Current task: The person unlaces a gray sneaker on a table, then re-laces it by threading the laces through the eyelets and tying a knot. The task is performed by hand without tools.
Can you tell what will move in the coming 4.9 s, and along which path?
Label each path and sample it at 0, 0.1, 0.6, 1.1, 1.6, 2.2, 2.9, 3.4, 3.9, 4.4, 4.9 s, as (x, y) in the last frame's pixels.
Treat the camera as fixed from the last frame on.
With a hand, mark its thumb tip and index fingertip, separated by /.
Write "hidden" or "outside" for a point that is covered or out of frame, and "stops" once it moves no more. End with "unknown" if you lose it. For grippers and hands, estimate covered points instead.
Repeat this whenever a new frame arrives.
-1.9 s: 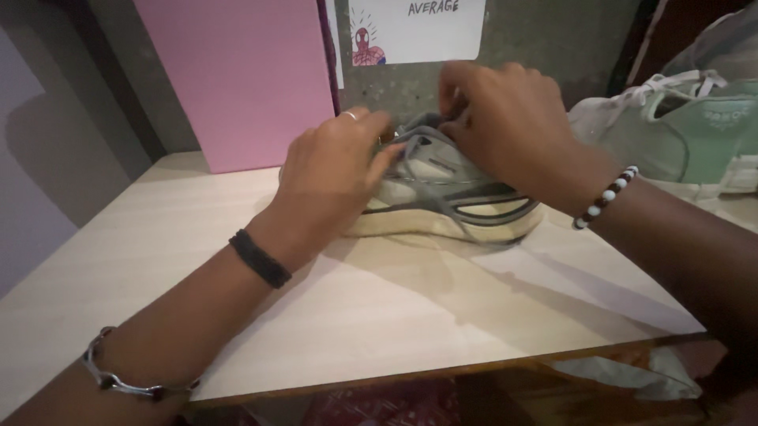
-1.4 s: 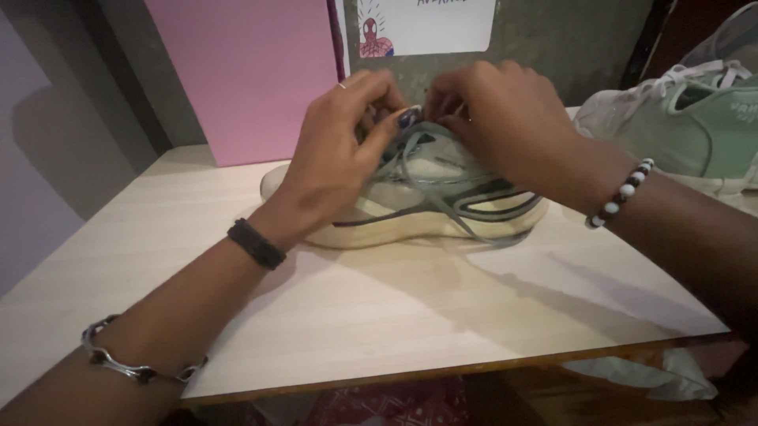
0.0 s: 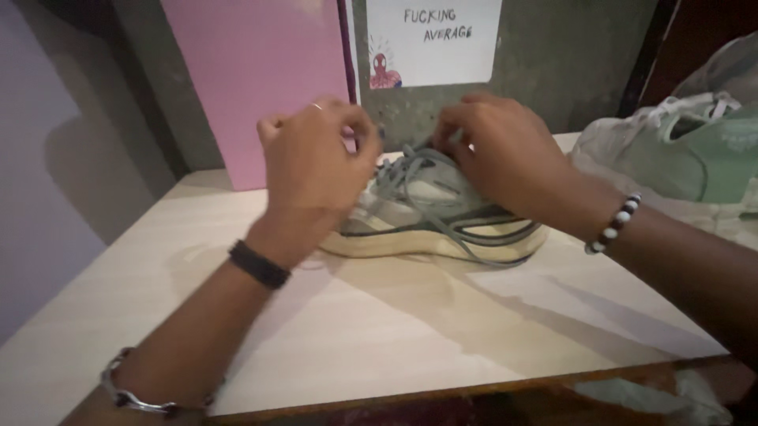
gray shoelace: (403, 172) (402, 171) (410, 167) (417, 174) (416, 177) (419, 171) (436, 131) (422, 162) (419, 173) (443, 139) (442, 140)
left hand: (371, 126)/(369, 134) (377, 142)/(374, 143) (404, 146)/(404, 141) (431, 184)/(408, 159) (426, 159)/(408, 166) (436, 181)/(409, 174) (429, 164)/(417, 165) (417, 140)/(421, 160) (411, 134)/(413, 162) (431, 154)/(417, 166) (429, 153)/(412, 165)
right hand: (449, 145)/(442, 143) (452, 149)/(442, 146) (449, 163)/(423, 158) (458, 170)/(431, 159) (450, 156)/(439, 158) (422, 105)/(422, 130) (463, 106)/(464, 75) (458, 147)/(442, 127) (450, 150)/(443, 159) (463, 106)/(462, 123) (459, 107)/(467, 118)

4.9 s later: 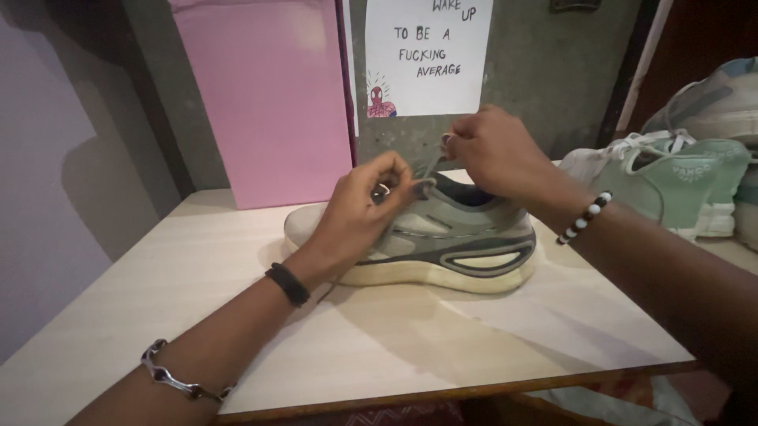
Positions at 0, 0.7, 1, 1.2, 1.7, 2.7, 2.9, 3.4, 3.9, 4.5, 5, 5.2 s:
gray shoelace: (431, 168) (397, 197) (387, 223) (386, 226) (389, 225) (386, 221) (390, 215) (392, 223) (393, 224) (392, 196) (396, 199) (399, 202)
left hand: (419, 181)/(405, 191) (423, 201)/(411, 189) (421, 199)/(424, 191) (422, 198)/(430, 188) (426, 201)/(422, 188) (412, 196)/(422, 190) (412, 207)/(423, 189) (419, 201)/(412, 197) (421, 206)/(408, 197) (421, 203)/(406, 192) (422, 200)/(415, 192) (416, 205)/(424, 197)
right hand: (446, 140)/(453, 149) (444, 178)/(421, 165) (433, 194)/(420, 194) (436, 193)/(417, 192) (430, 181)/(429, 193) (426, 173)/(416, 184) (427, 170)/(435, 186) (413, 167)/(424, 176) (409, 164)/(423, 174) (410, 159)/(421, 171) (409, 163)/(420, 172) (412, 171)/(419, 181)

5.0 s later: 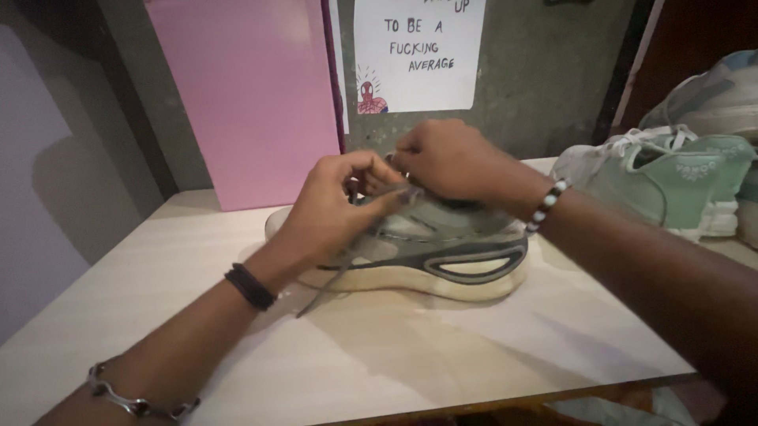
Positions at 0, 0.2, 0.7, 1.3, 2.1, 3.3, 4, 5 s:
gray sneaker with cream sole: (404, 245) (407, 246) (403, 247) (404, 262) (404, 251) (405, 263) (410, 259) (453, 264)
gray shoelace: (385, 195) (387, 198) (389, 207) (396, 239) (366, 218) (400, 213) (362, 272) (418, 205)
left hand: (409, 197)/(402, 189) (403, 203)/(411, 194) (411, 200)/(409, 194) (427, 211)/(425, 206) (353, 176)/(327, 185) (382, 189)/(373, 187) (401, 229)/(414, 203) (428, 221)/(414, 211)
right hand: (397, 158)/(410, 167) (399, 167)/(408, 177) (397, 165)/(433, 167) (407, 148)/(428, 156) (410, 151)/(433, 159) (407, 190)/(425, 195) (450, 197)/(434, 189) (420, 210)/(409, 188)

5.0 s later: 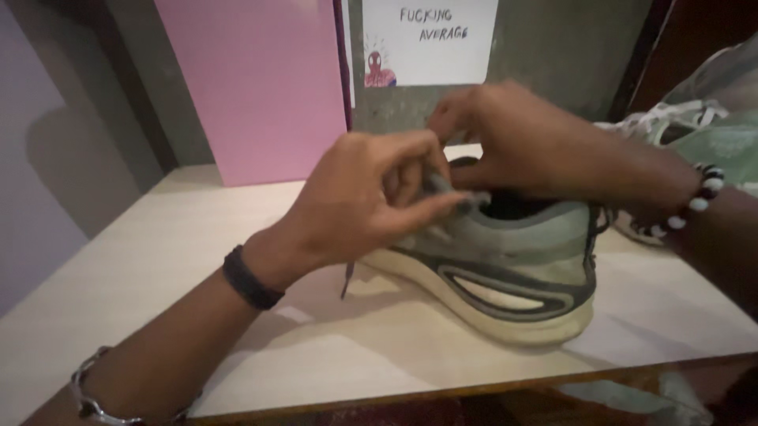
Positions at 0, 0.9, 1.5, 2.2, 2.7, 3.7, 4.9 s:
gray sneaker with cream sole: (474, 246) (474, 249) (458, 259) (456, 257) (445, 255) (437, 255) (390, 238)
gray shoelace: (436, 183) (345, 277) (352, 283) (426, 176) (431, 180) (421, 175) (477, 242)
left hand: (450, 200)/(434, 189) (454, 193)/(423, 189) (429, 185)/(413, 180) (405, 168)/(396, 173) (416, 179)/(404, 177) (407, 183)/(400, 148) (385, 158)/(399, 149)
right hand: (439, 189)/(426, 166) (447, 180)/(435, 163) (440, 156)/(423, 125) (437, 143)/(443, 175) (457, 145)/(501, 172) (439, 185)/(428, 159) (389, 175)/(405, 172)

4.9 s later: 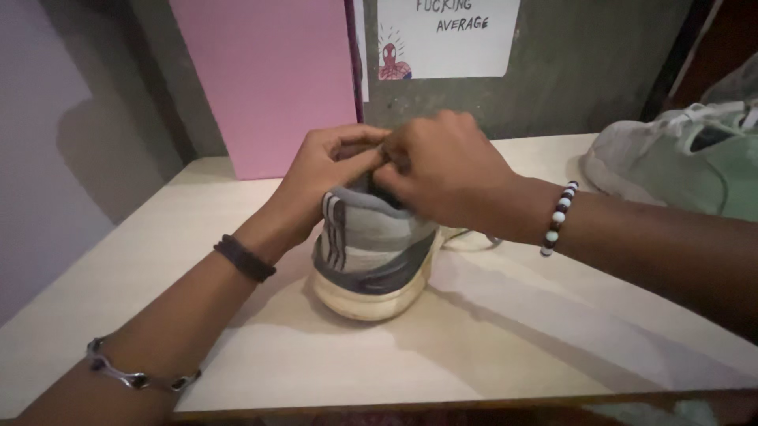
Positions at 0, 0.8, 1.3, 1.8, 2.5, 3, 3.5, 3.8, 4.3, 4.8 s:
gray shoelace: (471, 240) (385, 156) (418, 157) (429, 156) (451, 225) (450, 214) (408, 132) (410, 160) (406, 142) (401, 159)
left hand: (383, 150)/(401, 141) (373, 152)/(396, 137) (365, 149)/(385, 134) (362, 152)/(379, 140) (374, 178)/(393, 140) (390, 174)/(388, 149) (411, 172)/(399, 126) (394, 158)/(392, 152) (401, 139)/(380, 143) (395, 126)/(400, 129)
right hand: (386, 167)/(405, 165) (400, 159)/(405, 151) (438, 118)/(441, 122) (454, 156)/(474, 160) (425, 155)/(423, 138) (420, 165)/(431, 172) (415, 185)/(433, 136) (403, 190)/(414, 164) (399, 164)/(430, 158) (420, 167)/(427, 165)

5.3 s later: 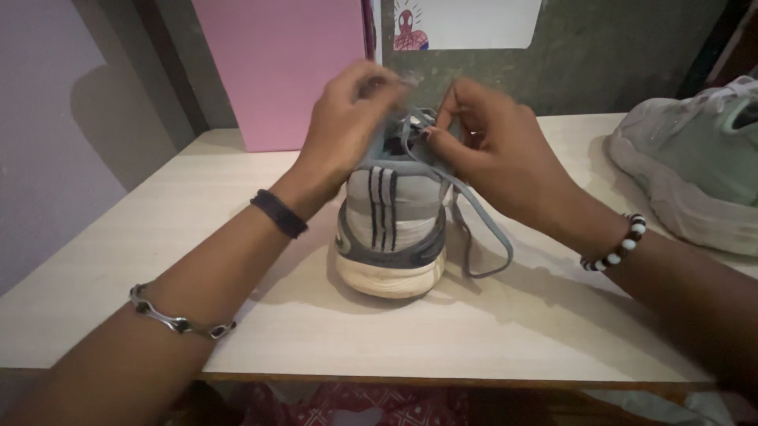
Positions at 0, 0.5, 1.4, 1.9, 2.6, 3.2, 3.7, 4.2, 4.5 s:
gray sneaker with cream sole: (397, 204) (398, 202) (398, 207) (401, 208) (400, 210) (406, 211) stops
gray shoelace: (412, 122) (410, 104) (411, 126) stops
left hand: (397, 88)/(396, 95) (385, 66)/(390, 70) (411, 118)/(402, 115) (396, 94)/(391, 113) (409, 107)/(394, 119) (403, 104)/(394, 113) (405, 115)/(398, 118) (408, 110)/(398, 111) (406, 102)/(390, 116)
right hand: (432, 137)/(445, 135) (430, 132)/(439, 132) (428, 135)/(434, 128) (429, 125)/(432, 121) (433, 119)/(444, 131) (432, 124)/(447, 147) (431, 129)/(436, 146) (441, 116)/(439, 139) (440, 115)/(442, 142)

